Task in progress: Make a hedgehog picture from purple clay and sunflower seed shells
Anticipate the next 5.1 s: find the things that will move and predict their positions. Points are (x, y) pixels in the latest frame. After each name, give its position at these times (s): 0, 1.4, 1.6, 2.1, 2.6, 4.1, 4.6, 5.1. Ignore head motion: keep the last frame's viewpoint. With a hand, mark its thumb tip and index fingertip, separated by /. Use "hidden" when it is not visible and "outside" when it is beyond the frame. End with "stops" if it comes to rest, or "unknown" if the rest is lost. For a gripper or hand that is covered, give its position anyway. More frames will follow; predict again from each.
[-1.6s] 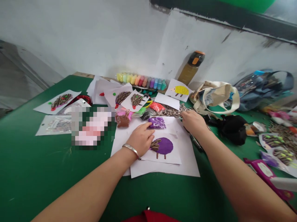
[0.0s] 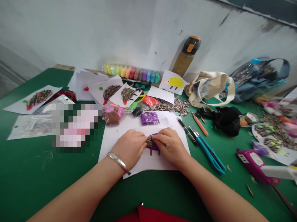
left hand: (146, 143)/(146, 146) (145, 141)/(148, 143) (141, 138)/(146, 139) (139, 134)/(142, 134) (135, 132)/(137, 136) (140, 140)/(143, 135) stops
right hand: (154, 139)/(151, 141) (157, 138)/(155, 141) (163, 135)/(160, 137) (158, 134)/(155, 136) (142, 133)/(143, 135) (148, 138)/(148, 144) (146, 139)/(147, 145) (153, 137)/(151, 141)

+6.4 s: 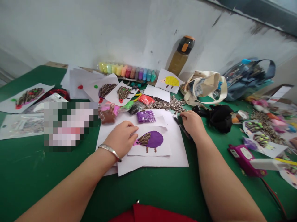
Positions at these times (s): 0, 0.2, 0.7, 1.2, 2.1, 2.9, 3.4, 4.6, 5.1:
sunflower seed shell: hidden (181, 114) (153, 130) (153, 139) (149, 139) (151, 140) hidden hidden hidden
left hand: (136, 133)/(139, 132) (137, 133)/(139, 132) (138, 134)/(139, 132) (140, 135)/(139, 132) (143, 139)/(141, 133) (142, 138)/(141, 133) (143, 138)/(141, 133) (141, 134)/(140, 132) (142, 135)/(141, 132)
right hand: (184, 116)/(178, 115) (184, 114)/(180, 114) (159, 129)/(153, 128) (157, 139)/(152, 139) (153, 139)/(150, 142) (153, 140)/(153, 145) (153, 140)/(153, 146) (179, 112)/(174, 113) (178, 113)/(173, 110)

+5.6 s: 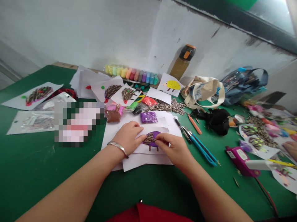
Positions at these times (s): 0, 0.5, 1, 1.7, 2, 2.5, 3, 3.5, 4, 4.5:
right hand: (157, 141)/(154, 142) (154, 142)/(152, 144) (154, 142)/(152, 145) (156, 145)/(156, 147) (154, 143)/(156, 149) (156, 142)/(155, 146) (166, 120)/(161, 121) (164, 109)/(162, 111) (161, 130)/(157, 128) (158, 132)/(153, 132)

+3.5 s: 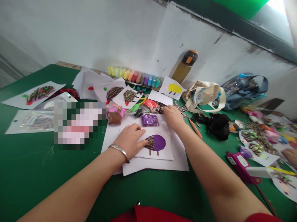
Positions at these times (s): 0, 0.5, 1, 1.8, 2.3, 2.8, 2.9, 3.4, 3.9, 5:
left hand: (147, 140)/(146, 134) (147, 141)/(146, 134) (149, 140)/(150, 135) (152, 145)/(151, 141) (152, 145)/(152, 139) (152, 146)/(152, 138) (152, 147)/(152, 138) (152, 147)/(152, 138) (153, 148)/(152, 137) (152, 148)/(151, 139)
right hand: (166, 113)/(164, 114) (163, 134)/(159, 132) (160, 136)/(155, 136) (157, 135)/(153, 137) (162, 135)/(157, 134) (160, 136)/(158, 140) (160, 136)/(158, 140) (159, 135)/(157, 139) (166, 121)/(162, 122) (151, 111)/(147, 112)

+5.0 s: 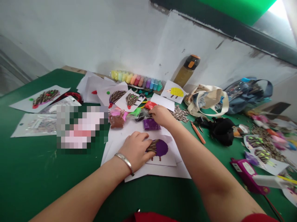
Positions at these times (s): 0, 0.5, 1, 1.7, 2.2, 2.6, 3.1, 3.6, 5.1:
right hand: (153, 115)/(149, 116) (154, 114)/(151, 114) (172, 117)/(170, 118) (153, 117)/(150, 116) (169, 120)/(166, 122) (167, 143)/(164, 144) (166, 145)/(161, 143) (163, 144)/(158, 143) (171, 136)/(167, 137)

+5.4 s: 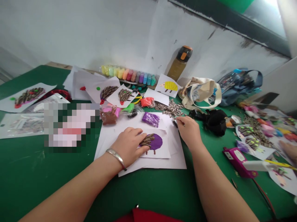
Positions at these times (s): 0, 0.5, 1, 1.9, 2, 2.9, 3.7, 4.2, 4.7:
right hand: (179, 120)/(174, 119) (176, 118)/(174, 119) (175, 118)/(173, 119) (159, 141)/(154, 141) (159, 141)/(154, 141) (154, 141)/(152, 143) (158, 139)/(157, 143) (173, 117)/(168, 117) (174, 116)/(169, 116)

